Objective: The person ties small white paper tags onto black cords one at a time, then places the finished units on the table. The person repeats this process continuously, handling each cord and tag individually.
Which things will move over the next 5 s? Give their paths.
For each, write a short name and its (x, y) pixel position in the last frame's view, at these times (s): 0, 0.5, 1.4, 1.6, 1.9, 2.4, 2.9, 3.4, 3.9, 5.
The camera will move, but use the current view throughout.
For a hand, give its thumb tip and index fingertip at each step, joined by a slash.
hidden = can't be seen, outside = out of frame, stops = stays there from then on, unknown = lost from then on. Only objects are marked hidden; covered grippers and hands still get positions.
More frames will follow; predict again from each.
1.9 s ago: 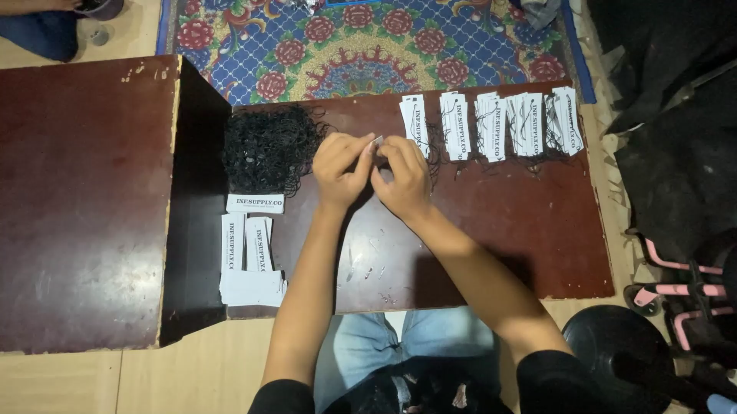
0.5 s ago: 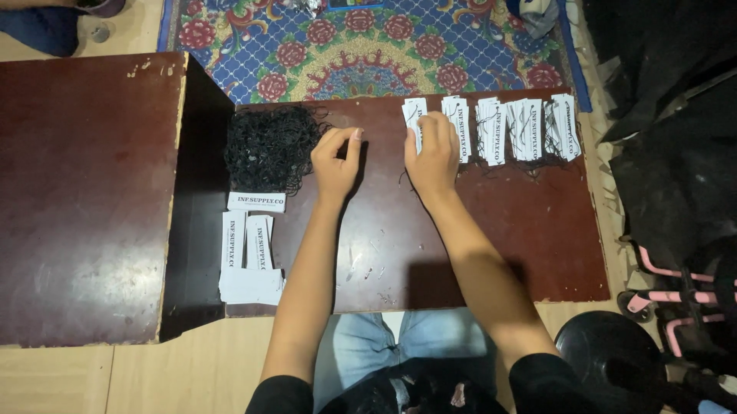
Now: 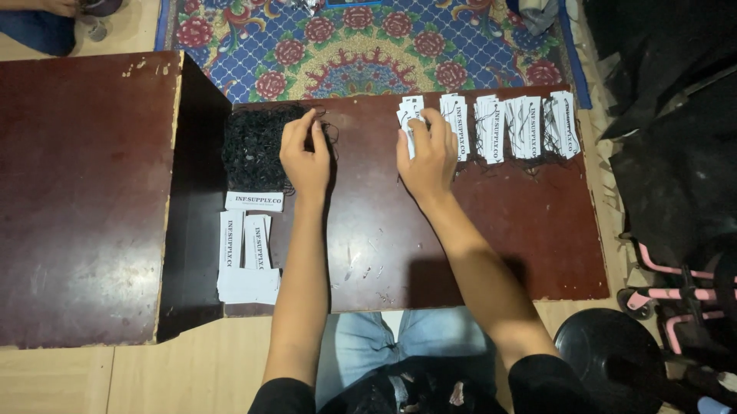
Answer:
left hand: (315, 121)/(314, 111) (337, 137)/(332, 132) (329, 141)/(325, 139) (328, 139)/(325, 140) (324, 124)/(321, 131) (363, 143)/(366, 125) (369, 146)/(373, 126) (356, 132)/(361, 136) (325, 127)/(321, 127) (377, 135)/(380, 135)
right hand: (401, 130)/(410, 127) (403, 134)/(421, 122) (403, 128)/(429, 112) (398, 131)/(419, 115) (395, 134)/(408, 121) (373, 154)/(376, 138) (373, 151)/(373, 149) (398, 138)/(396, 139) (393, 142)/(391, 143) (365, 157)/(366, 153)

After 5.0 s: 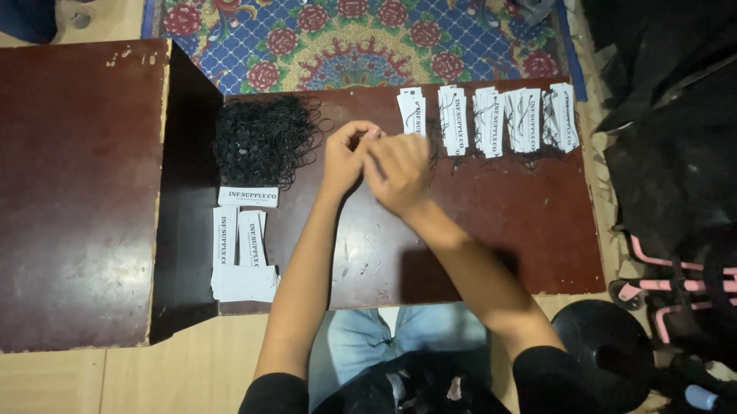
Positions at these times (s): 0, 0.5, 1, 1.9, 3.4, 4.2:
white paper tag: (249, 197) (249, 197) (247, 199) (366, 136) (376, 147) (369, 152)
left hand: (377, 129)/(380, 128) (376, 130)/(377, 134) (373, 129)/(372, 130) (355, 123)/(351, 108) (361, 127)/(359, 122) (360, 131)/(362, 127)
right hand: (365, 151)/(366, 148) (284, 196)/(272, 199) (283, 204)/(276, 202) (373, 153)/(368, 142) (377, 153)/(365, 131) (374, 143)/(366, 132)

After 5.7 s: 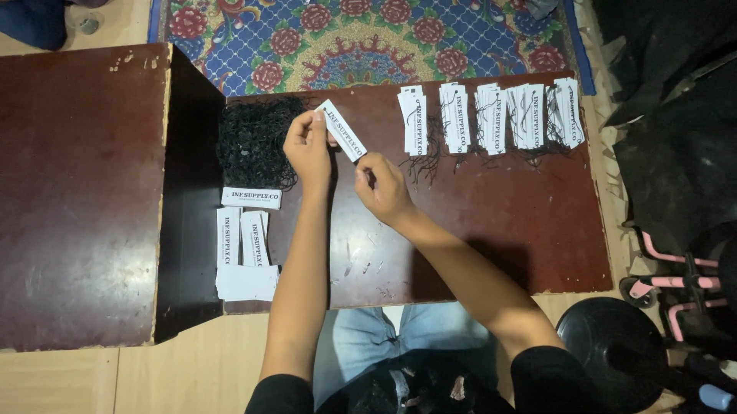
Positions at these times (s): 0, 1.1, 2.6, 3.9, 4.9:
white paper tag: (342, 131) (454, 85) (401, 125) stops
left hand: (319, 114)/(322, 114) (327, 114)/(335, 111) (330, 112)/(337, 116) (352, 122)/(360, 118) (349, 118)/(357, 145)
right hand: (358, 170)/(360, 173) (450, 118)/(459, 119) (372, 128)/(372, 125) (370, 109)/(367, 112) (365, 118)/(359, 110)

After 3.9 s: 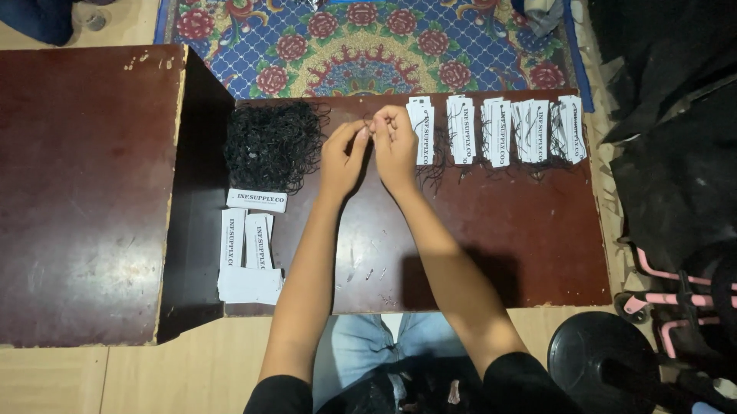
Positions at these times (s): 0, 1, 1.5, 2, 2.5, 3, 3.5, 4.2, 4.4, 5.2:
white paper tag: (257, 200) (257, 200) (257, 200) (257, 200) (257, 200) (257, 200) (259, 200) (268, 181) (312, 133) (376, 135)
thin black cord: (372, 125) (367, 127) (354, 131) (342, 133) hidden hidden hidden hidden hidden hidden
left hand: (365, 129)/(372, 125) (362, 125)/(367, 151) (351, 122)/(354, 122) (332, 117)/(332, 106) (346, 127)/(347, 121) (371, 137)/(372, 133) (370, 136)/(371, 134) (351, 149)/(356, 144) (359, 138)/(363, 134) (356, 123)/(360, 126)
right hand: (383, 117)/(379, 120) (376, 125)/(372, 117) (362, 145)/(361, 126) (359, 157)/(352, 151) (347, 138)/(345, 134) (293, 208)/(276, 205) (289, 203)/(285, 200) (306, 175)/(303, 177) (336, 153)/(341, 163) (390, 150)/(378, 134)

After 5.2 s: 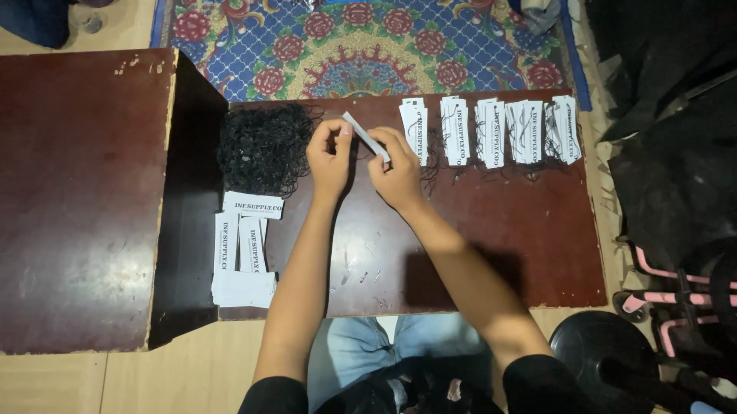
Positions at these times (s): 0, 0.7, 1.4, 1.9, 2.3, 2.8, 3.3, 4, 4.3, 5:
white paper tag: (366, 137) (367, 144) (354, 133) (353, 127) (360, 139) (363, 148) (366, 151) (362, 151) (349, 150) (357, 171)
left hand: (346, 125)/(350, 128) (348, 127)/(351, 123) (348, 130)/(350, 127) (342, 127)/(346, 123) (346, 126)/(349, 120) (347, 127)/(349, 122) (352, 130)/(354, 124) (349, 130)/(353, 123) (344, 128)/(355, 125) (367, 141)/(372, 142)
right hand: (381, 152)/(368, 136) (380, 160)/(361, 143) (375, 155)/(357, 147) (374, 154)/(352, 143) (371, 155)/(358, 155) (366, 156)/(369, 165) (371, 158)/(353, 139) (354, 164)/(347, 139) (342, 172)/(348, 138) (372, 146)/(369, 145)

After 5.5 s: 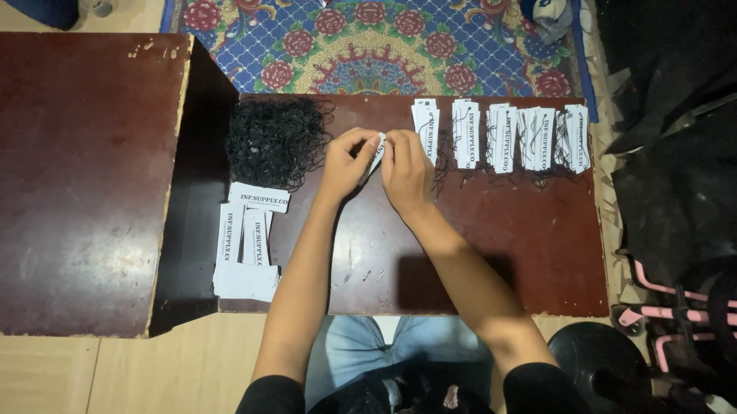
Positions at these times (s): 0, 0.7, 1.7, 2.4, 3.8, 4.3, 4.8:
white paper tag: (375, 156) (379, 157) (379, 163) (387, 140) (390, 147) stops
left hand: (377, 138)/(385, 138) (383, 136)/(390, 131) (378, 137)/(382, 128) (375, 132)/(378, 129) (378, 138)/(374, 126) (372, 133)/(372, 120) (376, 138)/(372, 112)

